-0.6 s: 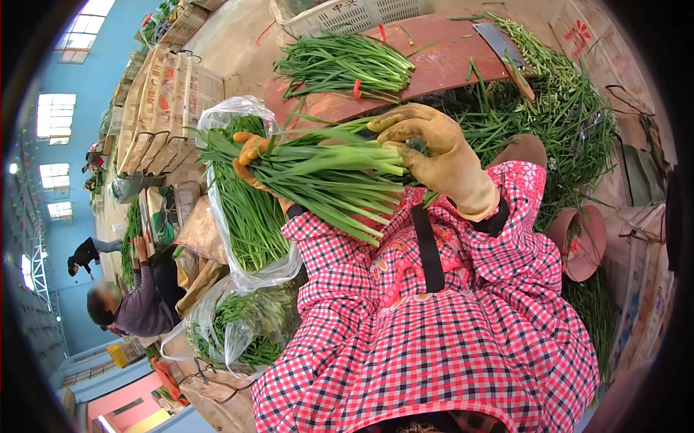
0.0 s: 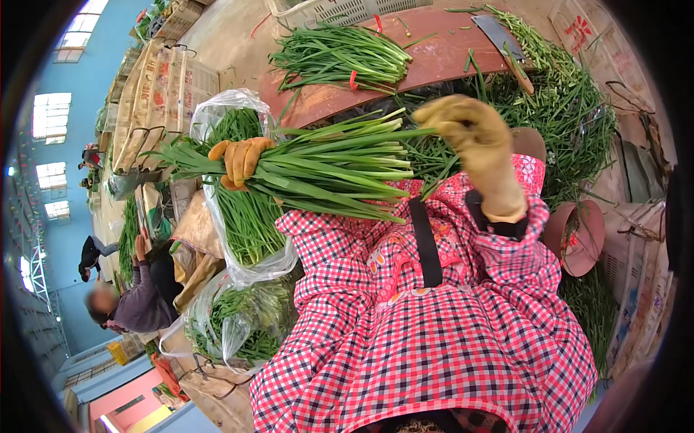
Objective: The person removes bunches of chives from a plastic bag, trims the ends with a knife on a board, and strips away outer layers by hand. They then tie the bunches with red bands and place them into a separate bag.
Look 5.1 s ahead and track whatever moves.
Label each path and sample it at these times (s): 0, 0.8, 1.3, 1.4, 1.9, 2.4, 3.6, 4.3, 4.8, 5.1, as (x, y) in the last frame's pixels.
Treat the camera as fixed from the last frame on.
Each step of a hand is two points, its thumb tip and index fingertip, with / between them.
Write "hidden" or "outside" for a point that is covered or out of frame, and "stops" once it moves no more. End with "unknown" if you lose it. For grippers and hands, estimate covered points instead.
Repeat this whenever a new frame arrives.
left hand: (223, 178)/(209, 158) (213, 191)/(198, 171) (216, 190)/(203, 171) (216, 189)/(202, 169) (216, 188)/(203, 170) (213, 189)/(200, 173) (261, 124)/(267, 112) (218, 167)/(209, 156) (222, 159)/(233, 175) (228, 154)/(227, 159)
right hand: (439, 124)/(439, 118) (419, 146)/(416, 144) (401, 144)/(400, 150) (410, 144)/(408, 149) (394, 145)/(397, 132) (424, 127)/(417, 124) (373, 71)/(363, 42) (429, 185)/(417, 172) (394, 170)/(391, 149) (398, 155)/(400, 135)

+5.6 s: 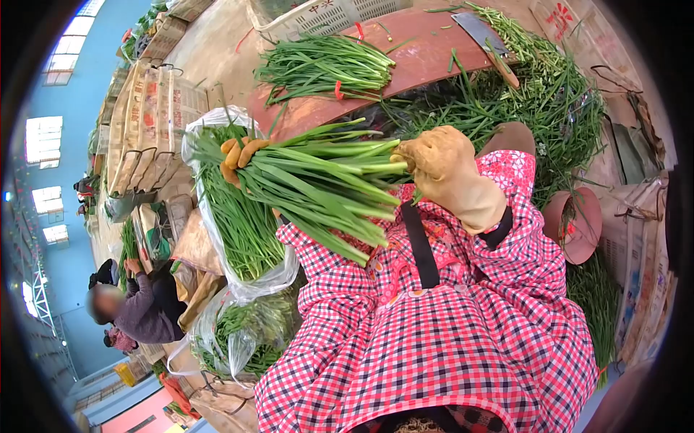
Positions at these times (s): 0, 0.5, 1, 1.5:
single chive leaf: hidden (402, 143) (487, 136) hidden
left hand: (218, 170)/(223, 159) (225, 165)/(224, 153) (214, 172)/(216, 171) (214, 174)/(217, 177)
right hand: (405, 163)/(406, 157) (440, 139)/(443, 133) (541, 149)/(537, 140) (379, 142)/(359, 121)

